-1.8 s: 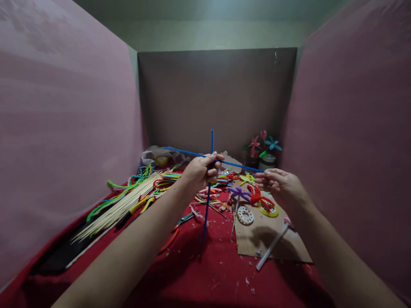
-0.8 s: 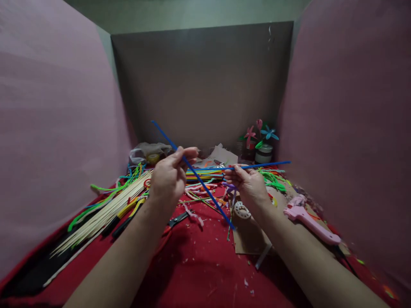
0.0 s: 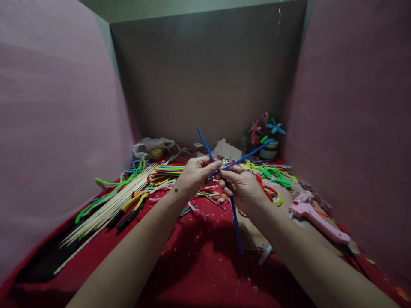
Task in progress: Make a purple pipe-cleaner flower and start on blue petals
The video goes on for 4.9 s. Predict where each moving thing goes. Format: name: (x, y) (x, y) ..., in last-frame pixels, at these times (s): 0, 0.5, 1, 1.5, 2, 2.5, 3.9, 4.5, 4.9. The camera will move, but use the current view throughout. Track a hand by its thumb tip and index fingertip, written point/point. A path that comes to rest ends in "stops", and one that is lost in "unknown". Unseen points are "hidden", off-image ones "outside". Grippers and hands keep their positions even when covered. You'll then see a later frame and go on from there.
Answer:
blue pipe cleaner: (220, 171) (215, 169) (216, 167) (224, 175) (225, 176) (225, 185) (228, 179) (223, 185) (213, 189)
blue pipe cleaner: (224, 169) (221, 171) (225, 165) (229, 175) (229, 175) (227, 185) (232, 180) (226, 185) (216, 190)
left hand: (226, 163)/(223, 170) (220, 172)/(217, 173) (224, 170)/(223, 170) (229, 179)/(229, 182) (227, 176)/(226, 181) (218, 159)/(218, 155) (193, 153)/(204, 152) (187, 151)/(199, 156) (188, 154)/(193, 155)
right hand: (219, 172)/(222, 170) (221, 174)/(220, 170) (229, 163)/(224, 164) (227, 170)/(219, 171) (228, 171)/(217, 167) (223, 179)/(215, 175) (233, 171)/(225, 166) (224, 179)/(221, 176) (217, 196)/(210, 185)

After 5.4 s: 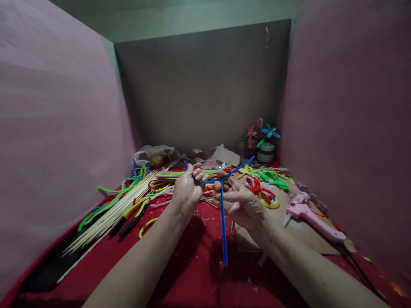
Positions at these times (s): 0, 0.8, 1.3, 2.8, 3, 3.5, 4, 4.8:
blue pipe cleaner: (220, 180) (220, 179) (221, 180) (207, 193) (216, 189) (225, 187) (228, 192) (235, 195)
blue pipe cleaner: (222, 181) (223, 179) (226, 179) (212, 193) (223, 192) (232, 188) (236, 190) (240, 197)
left hand: (192, 164)/(196, 164) (193, 166)/(197, 166) (193, 165)/(200, 166) (194, 163)/(202, 169) (191, 164)/(198, 166) (194, 173)/(203, 170) (193, 185)/(197, 177) (213, 194)/(213, 180)
right hand: (223, 197)/(221, 173) (223, 193)/(222, 169) (227, 175)/(223, 179) (213, 184)/(206, 191) (250, 166)/(235, 175) (272, 166)/(255, 170) (278, 166)/(257, 170) (272, 169)/(257, 172)

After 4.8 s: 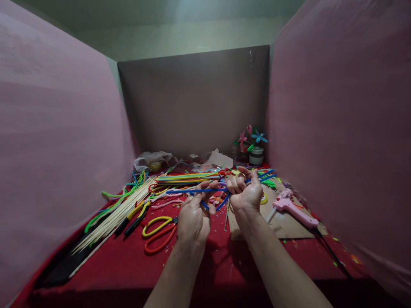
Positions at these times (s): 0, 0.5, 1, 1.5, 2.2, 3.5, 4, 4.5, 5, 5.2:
blue pipe cleaner: (226, 191) (226, 193) (226, 193) (228, 194) (225, 193) (205, 176) (211, 170) (208, 177) stops
blue pipe cleaner: (230, 192) (230, 195) (231, 196) (233, 195) (236, 191) (210, 181) (215, 172) (211, 181) stops
left hand: (208, 190)/(208, 179) (208, 189)/(213, 183) (199, 181)/(205, 178) (227, 191)/(226, 186) (189, 175)/(196, 182) (191, 144)/(200, 154) (215, 172)/(216, 170) (201, 162)/(197, 168) (205, 169)/(202, 169) (205, 166)/(199, 168)
right hand: (256, 168)/(243, 171) (254, 166)/(241, 171) (257, 166)/(239, 173) (262, 169)/(243, 174) (273, 173)/(261, 173) (209, 185)/(214, 192) (214, 174)/(219, 179) (212, 184)/(210, 189) (214, 180)/(212, 185) (214, 181)/(213, 185)

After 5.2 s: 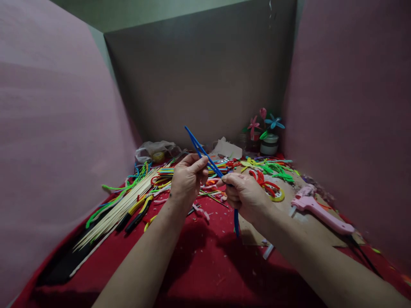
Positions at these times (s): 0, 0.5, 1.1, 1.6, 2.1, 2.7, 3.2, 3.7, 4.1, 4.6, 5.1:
blue pipe cleaner: (218, 174) (221, 172) (217, 177) (217, 177) (207, 179) (211, 177) (218, 176) stops
blue pipe cleaner: (222, 178) (225, 176) (221, 182) (220, 180) (210, 184) (213, 181) (221, 180) (223, 181) stops
left hand: (211, 160)/(204, 162) (222, 167)/(221, 171) (222, 170)/(221, 174) (221, 172)/(217, 179) (205, 161)/(199, 171) (216, 166)/(209, 174) (221, 170)/(217, 175) (226, 172)/(222, 176) (223, 170)/(221, 174) (221, 169)/(217, 175) (222, 170)/(218, 177)
right hand: (222, 178)/(220, 184) (222, 177)/(227, 183) (221, 181)/(219, 181) (219, 186)/(220, 185) (216, 199)/(222, 205) (226, 180)/(219, 186) (223, 180)/(220, 181) (221, 184)/(224, 181) (220, 181)/(215, 186) (223, 180)/(221, 191) (221, 180)/(223, 180)

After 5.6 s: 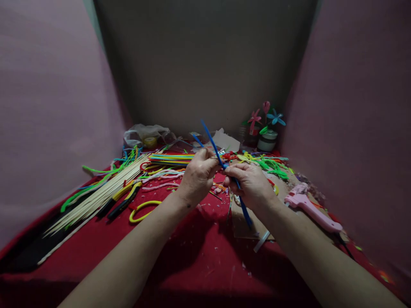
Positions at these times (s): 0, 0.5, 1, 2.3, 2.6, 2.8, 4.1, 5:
blue pipe cleaner: (223, 167) (222, 173) (228, 166) (230, 172) (231, 175) (232, 179) (242, 182) (225, 171)
blue pipe cleaner: (225, 169) (224, 174) (230, 168) (232, 173) (233, 175) (234, 179) (244, 183) (227, 173)
left hand: (222, 165)/(225, 167) (222, 171)/(223, 178) (223, 167)/(223, 170) (226, 171)/(236, 170) (227, 174)/(233, 174) (229, 180)/(232, 180) (242, 181)/(243, 179) (232, 173)/(223, 177)
right hand: (225, 171)/(227, 175) (222, 175)/(227, 181) (231, 172)/(233, 175) (235, 174)/(238, 175) (235, 179)/(238, 178) (235, 181)/(238, 182) (246, 184)/(252, 192) (229, 176)/(225, 181)

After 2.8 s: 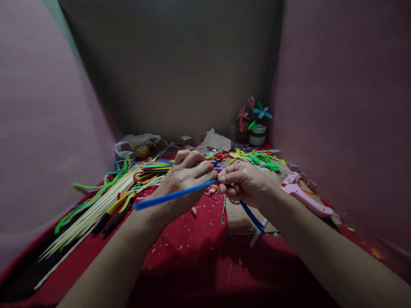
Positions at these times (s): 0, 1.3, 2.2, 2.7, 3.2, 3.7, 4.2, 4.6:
blue pipe cleaner: (217, 179) (221, 182) (210, 172) (209, 175) (209, 185) stops
blue pipe cleaner: (219, 179) (224, 183) (212, 174) (211, 178) (211, 187) (209, 185) stops
left hand: (214, 181)/(218, 180) (221, 181)/(223, 179) (217, 174)/(209, 178) (210, 174)/(207, 178) (207, 181)/(201, 188) (209, 188)/(203, 194) (210, 182)/(206, 187) (207, 179)/(208, 184)
right hand: (220, 181)/(223, 181) (224, 184)/(232, 190) (215, 176)/(211, 182) (211, 182)/(211, 188) (214, 190)/(216, 199) (214, 178)/(201, 176) (207, 186)/(209, 194) (210, 188)/(210, 196)

